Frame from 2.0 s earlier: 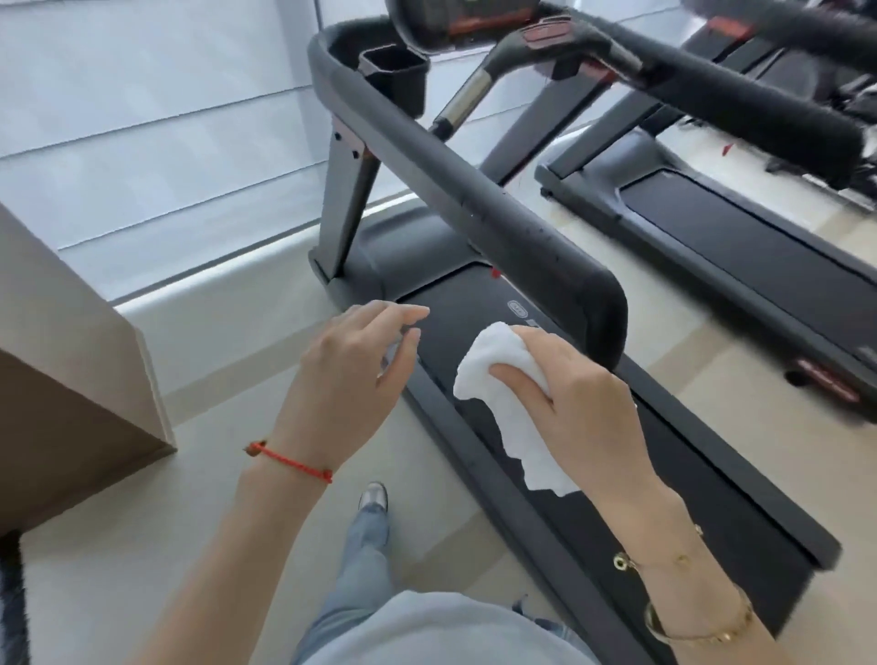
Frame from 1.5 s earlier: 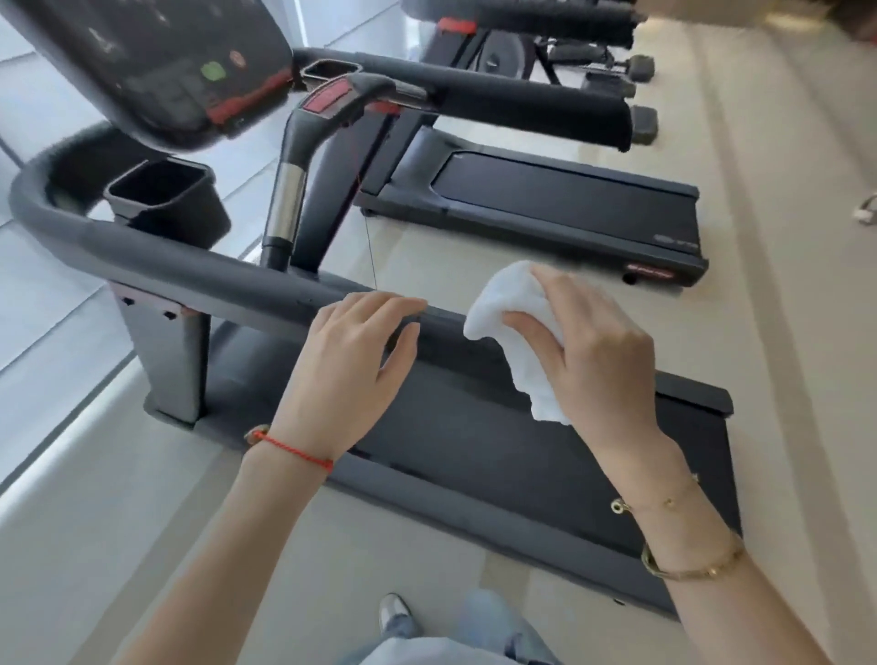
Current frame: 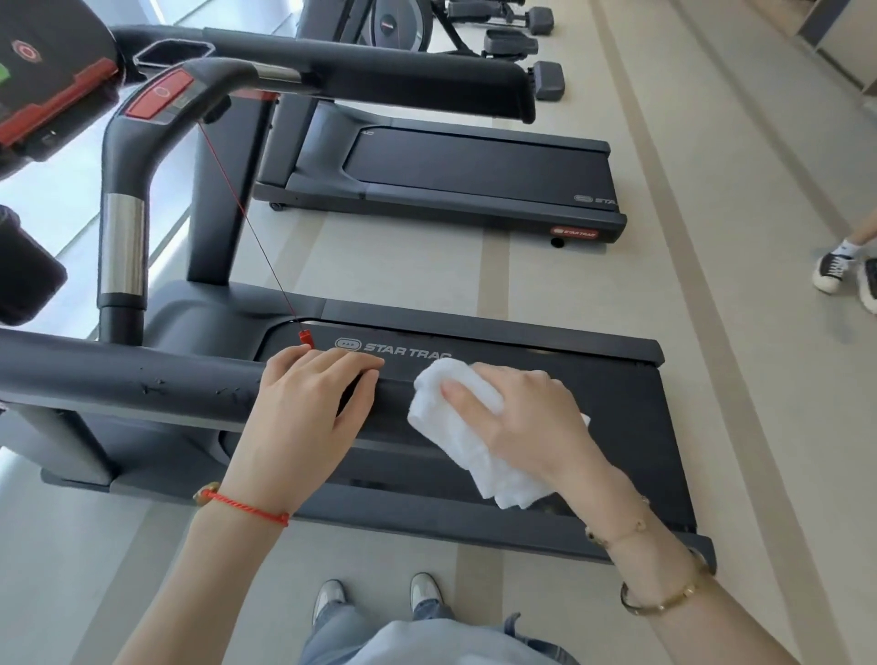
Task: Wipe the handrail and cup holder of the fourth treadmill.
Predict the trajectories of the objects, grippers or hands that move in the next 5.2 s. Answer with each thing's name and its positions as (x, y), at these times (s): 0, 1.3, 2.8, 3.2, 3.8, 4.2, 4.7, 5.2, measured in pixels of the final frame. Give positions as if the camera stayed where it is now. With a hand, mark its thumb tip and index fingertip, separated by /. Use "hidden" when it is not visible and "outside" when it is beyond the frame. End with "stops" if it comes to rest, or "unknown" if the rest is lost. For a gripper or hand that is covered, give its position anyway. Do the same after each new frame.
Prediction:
white cleaning cloth: (477, 431) (241, 389) (345, 408) (456, 429) (501, 451) (518, 441) (501, 434) (480, 432)
left hand: (366, 375)/(376, 370) (123, 355)/(147, 352) (170, 351)/(191, 343) (286, 375)/(304, 367) (346, 377)/(365, 383) stops
right hand: (450, 384)/(463, 403) (201, 337)/(242, 372) (329, 362)/(351, 368) (434, 394)/(458, 376) (515, 403)/(504, 383) (514, 381)/(492, 402) (497, 379)/(491, 412) (482, 388)/(484, 414)

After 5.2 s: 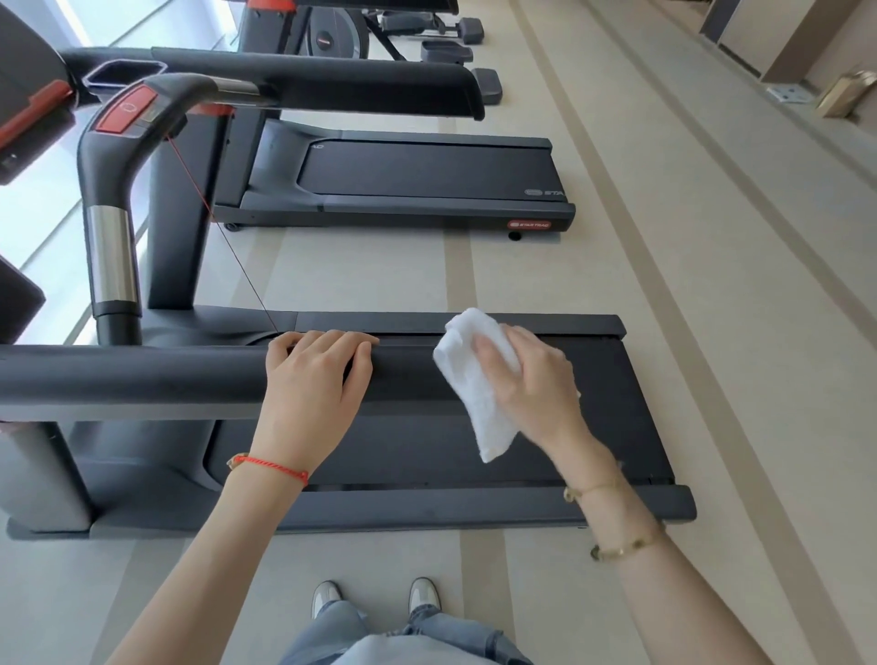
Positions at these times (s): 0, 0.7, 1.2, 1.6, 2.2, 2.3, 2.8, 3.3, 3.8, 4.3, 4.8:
white cleaning cloth: (481, 378) (356, 372) (165, 370) (8, 372) outside outside outside outside (23, 371) (295, 363) (385, 373)
left hand: (355, 345)/(369, 352) (224, 356)/(238, 334) outside/(3, 324) outside outside outside outside outside outside (114, 339)/(137, 340) (218, 344)/(236, 348)
right hand: (479, 338)/(482, 364) (312, 352)/(345, 328) (107, 360)/(149, 319) outside outside outside outside outside outside/(21, 327) (266, 329)/(300, 359) (346, 366)/(368, 336)

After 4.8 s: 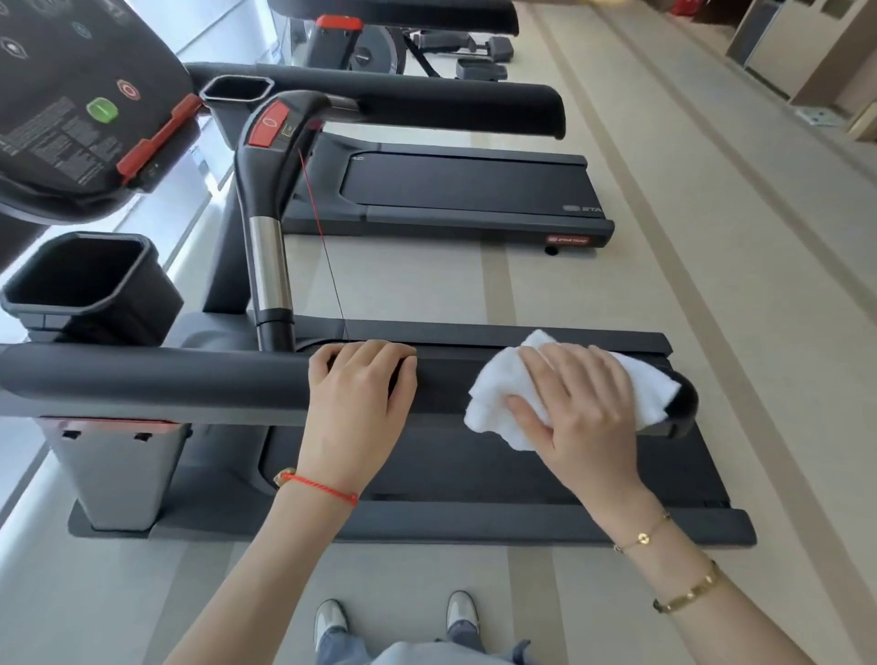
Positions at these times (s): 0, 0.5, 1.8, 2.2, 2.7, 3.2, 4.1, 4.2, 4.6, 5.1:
white cleaning cloth: (554, 392) (642, 394) (648, 391) (644, 406) (601, 393) (463, 386) (102, 371) (62, 367) (87, 362) (119, 331)
left hand: (400, 359)/(409, 362) (479, 364)/(480, 372) (514, 361)/(519, 365) (513, 365)/(519, 369) (501, 365)/(510, 372) (349, 358)/(361, 358) outside outside outside outside
right hand: (514, 384)/(529, 354) (657, 357)/(648, 376) (632, 341)/(661, 385) (637, 372)/(633, 375) (575, 365)/(579, 358) (424, 365)/(442, 345) (26, 348)/(100, 332) outside/(67, 338) (26, 326)/(96, 343) (72, 274)/(141, 304)

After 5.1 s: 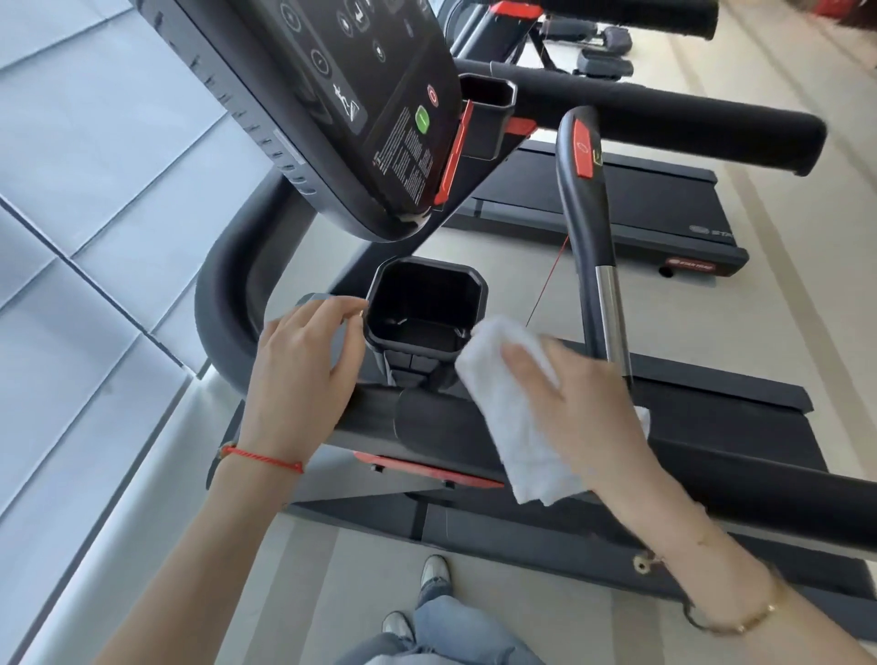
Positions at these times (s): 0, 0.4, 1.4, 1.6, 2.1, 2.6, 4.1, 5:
white cleaning cloth: (532, 410) (444, 289) (439, 301) (451, 306) (468, 323) (454, 305) (464, 352) (465, 326)
left hand: (352, 321)/(364, 311) (366, 286)/(367, 270) (374, 288)/(380, 274) (375, 289)/(380, 274) (372, 291)/(377, 275) (374, 291)/(376, 273) (395, 291)/(398, 252) (385, 299)/(385, 258)
right hand: (513, 348)/(521, 370) (430, 256)/(442, 265) (403, 260)/(402, 253) (432, 263)/(431, 263) (458, 279)/(466, 268) (415, 270)/(418, 263) (455, 317)/(487, 303) (448, 289)/(452, 265)

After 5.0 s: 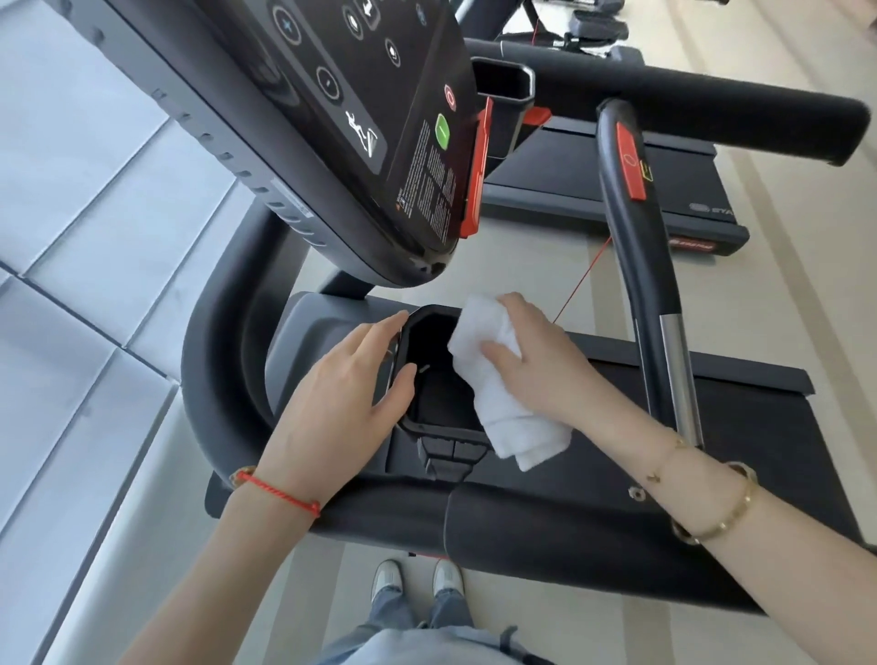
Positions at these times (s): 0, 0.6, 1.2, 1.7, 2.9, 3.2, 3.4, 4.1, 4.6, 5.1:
white cleaning cloth: (502, 381) (508, 426) (444, 454) (443, 442) (505, 411) (503, 370) (487, 361) (512, 380) (508, 375) (479, 353)
left hand: (412, 366)/(408, 311) (414, 361)/(410, 310) (398, 342)/(420, 302) (398, 344)/(420, 299) (416, 365)/(411, 301) stops
right hand: (480, 339)/(481, 307) (501, 379)/(521, 339) (382, 423)/(418, 423) (382, 419)/(433, 431) (495, 387)/(526, 316) (480, 333)/(467, 294) (461, 328)/(439, 294) (492, 332)/(476, 295) (480, 328)/(463, 294) (443, 322)/(418, 290)

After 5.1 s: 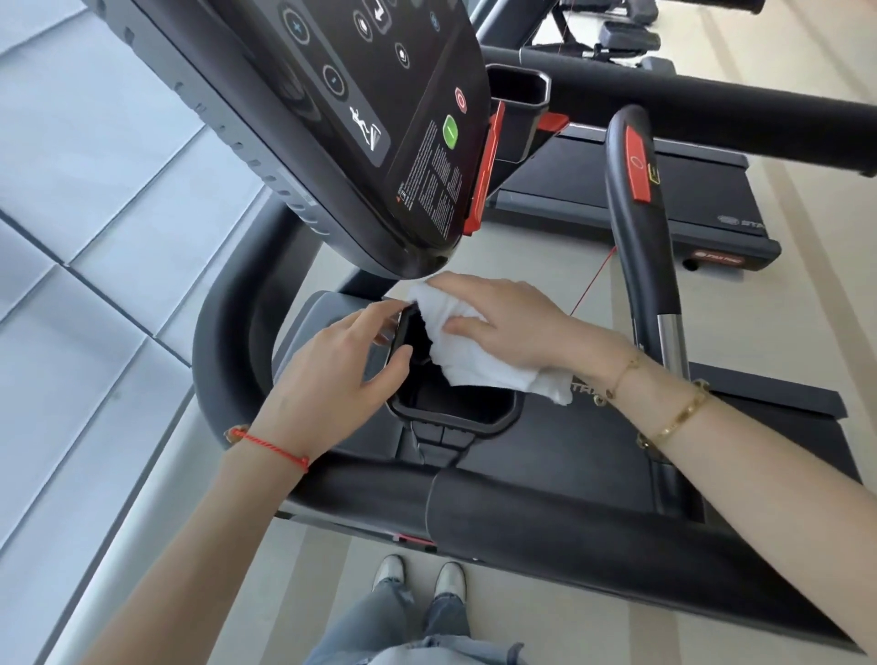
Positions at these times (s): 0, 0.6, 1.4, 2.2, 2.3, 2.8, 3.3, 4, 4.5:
white cleaning cloth: (477, 346) (499, 393) (483, 348) (484, 355) (504, 377) (502, 359) (502, 430) (461, 420) (490, 422)
left hand: (408, 350)/(408, 302) (412, 348)/(412, 301) (409, 348)/(410, 303) (409, 347)/(408, 299) (409, 346)/(410, 299) (410, 348)/(409, 302) (398, 348)/(407, 306) (332, 356)/(355, 327) (367, 357)/(384, 322)
right hand: (443, 314)/(420, 282) (496, 359)/(519, 317) (451, 322)/(437, 296) (456, 307)/(459, 298) (486, 324)/(486, 302) (481, 316)/(489, 312) (509, 420)/(508, 338) (415, 434)/(420, 404) (452, 433)/(462, 364)

